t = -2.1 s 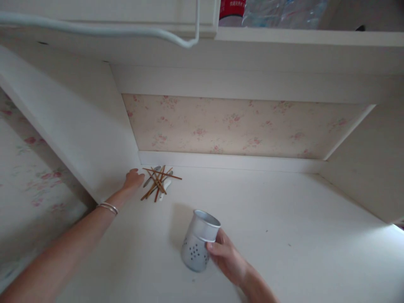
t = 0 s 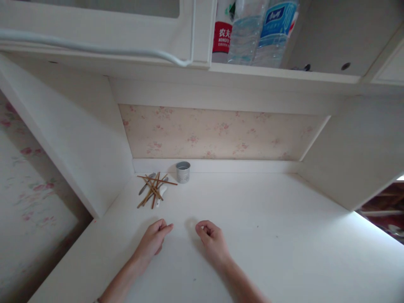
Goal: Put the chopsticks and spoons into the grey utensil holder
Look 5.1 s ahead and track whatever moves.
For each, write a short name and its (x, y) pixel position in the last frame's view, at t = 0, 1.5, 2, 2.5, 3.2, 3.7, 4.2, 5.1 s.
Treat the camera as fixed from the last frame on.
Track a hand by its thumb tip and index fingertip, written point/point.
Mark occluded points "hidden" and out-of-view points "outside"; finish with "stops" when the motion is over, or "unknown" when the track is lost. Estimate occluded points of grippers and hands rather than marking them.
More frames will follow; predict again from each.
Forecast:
left hand: (175, 225)/(163, 233) (199, 230)/(194, 242) stops
right hand: (195, 226)/(194, 230) (197, 231)/(192, 235) (198, 232)/(192, 235) (197, 231)/(192, 236) (197, 232)/(193, 239) stops

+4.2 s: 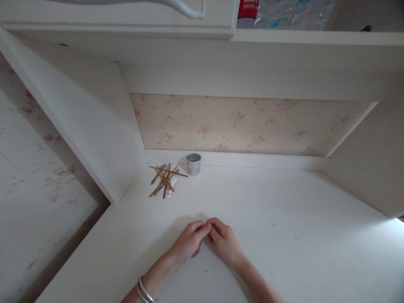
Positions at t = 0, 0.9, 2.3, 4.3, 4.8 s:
wooden chopstick: (169, 171) (169, 171) (169, 171) (171, 218) (170, 218)
wooden chopstick: (164, 180) (164, 180) (164, 180) (148, 203) (146, 201)
wooden chopstick: (165, 178) (165, 178) (165, 178) (158, 242) (157, 241)
dark brown wooden chopstick: (167, 181) (167, 181) (167, 181) (144, 259) (142, 263)
wooden chopstick: (163, 181) (163, 181) (163, 181) (129, 232) (130, 233)
wooden chopstick: (166, 182) (166, 182) (166, 182) (130, 237) (130, 238)
white ceramic spoon: (172, 184) (172, 184) (172, 184) (160, 243) (161, 241)
long thin metal spoon: (174, 173) (174, 173) (174, 173) (178, 201) (179, 203)
large metal spoon: (158, 174) (158, 174) (158, 174) (142, 217) (135, 224)
left hand: (211, 224)/(206, 236) (211, 224)/(206, 236) (207, 219)/(202, 230) (170, 212)/(171, 205) (170, 209)/(170, 204)

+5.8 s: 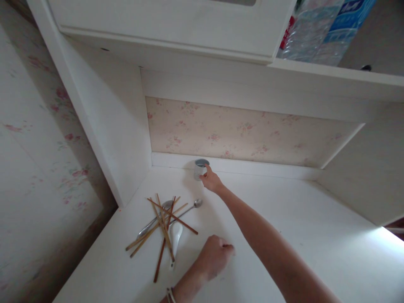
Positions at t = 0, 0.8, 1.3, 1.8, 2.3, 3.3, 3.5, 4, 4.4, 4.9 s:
grey utensil holder: (201, 169) (219, 181) (233, 221) stops
wooden chopstick: (172, 216) (172, 216) (172, 216) (172, 216) (172, 216) (178, 210) (182, 203) (206, 221) (211, 236) (208, 248)
left hand: (232, 252)/(223, 256) (232, 252)/(224, 256) (234, 255)/(227, 259) (235, 252)/(227, 257) (210, 225)/(203, 237) (179, 203)/(175, 210) (181, 196)/(178, 204) (204, 206)/(202, 207) (208, 216)/(207, 216) (211, 224)/(212, 226)
right hand: (201, 176)/(204, 166) (226, 183)/(224, 182) (243, 231)/(240, 229) (247, 240)/(246, 229) (259, 219)/(260, 225) (254, 221)/(252, 221) (252, 221)/(251, 220) (252, 222)/(249, 221) (245, 239)/(249, 217) (236, 238)/(244, 214)

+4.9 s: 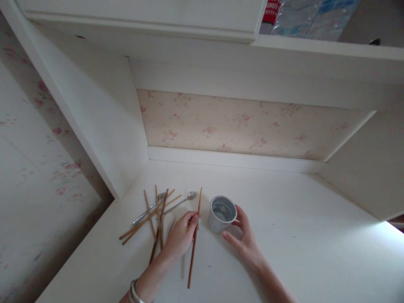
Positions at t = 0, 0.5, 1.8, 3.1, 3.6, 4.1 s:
grey utensil holder: (222, 214) hidden (223, 218) hidden (224, 218) (231, 217)
wooden chopstick: (195, 237) (208, 195) (225, 198) stops
wooden chopstick: (150, 217) (150, 217) (150, 217) (144, 212) (170, 201) (201, 188)
left hand: (198, 215)/(201, 217) (206, 185)/(208, 183) (227, 197)/(227, 195) unknown

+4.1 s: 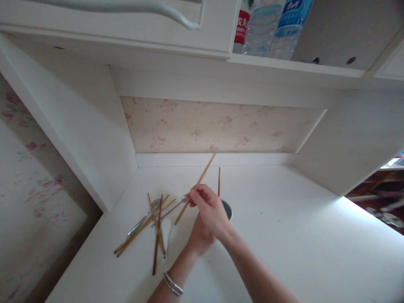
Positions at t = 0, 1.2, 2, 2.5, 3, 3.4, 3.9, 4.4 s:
wooden chopstick: (195, 189) (218, 195) (222, 194) stops
wooden chopstick: (157, 224) (157, 224) (157, 224) (157, 224) (159, 224) (170, 199) (224, 176) (225, 192)
left hand: (225, 227)/(219, 206) (230, 228)/(218, 202) (233, 228)/(223, 203) (196, 221)/(194, 212) (163, 214)/(156, 226) (173, 194)/(168, 204) (220, 176)/(216, 179) (221, 194)/(220, 199)
right hand: (192, 191)/(190, 194) (222, 197)/(218, 199) (224, 226)/(224, 196) (220, 227)/(220, 203) stops

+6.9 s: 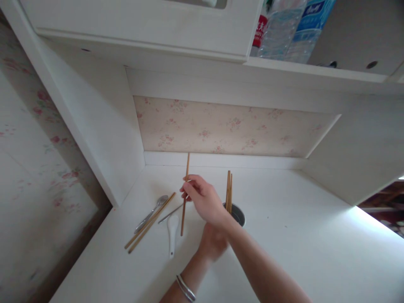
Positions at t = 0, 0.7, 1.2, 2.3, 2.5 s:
dark brown wooden chopstick: (185, 194) (245, 193) (234, 198) stops
wooden chopstick: (150, 221) (150, 221) (150, 221) (159, 211) (158, 210)
wooden chopstick: (152, 223) (152, 223) (152, 223) (161, 212) (160, 211)
left hand: (241, 232)/(233, 214) (245, 233)/(232, 207) (244, 233)/(231, 206) (165, 213)/(162, 218) (163, 215)/(159, 217)
right hand: (186, 183)/(182, 182) (247, 185)/(243, 185) (235, 190)/(230, 191) (237, 233)/(232, 203) (237, 235)/(232, 203)

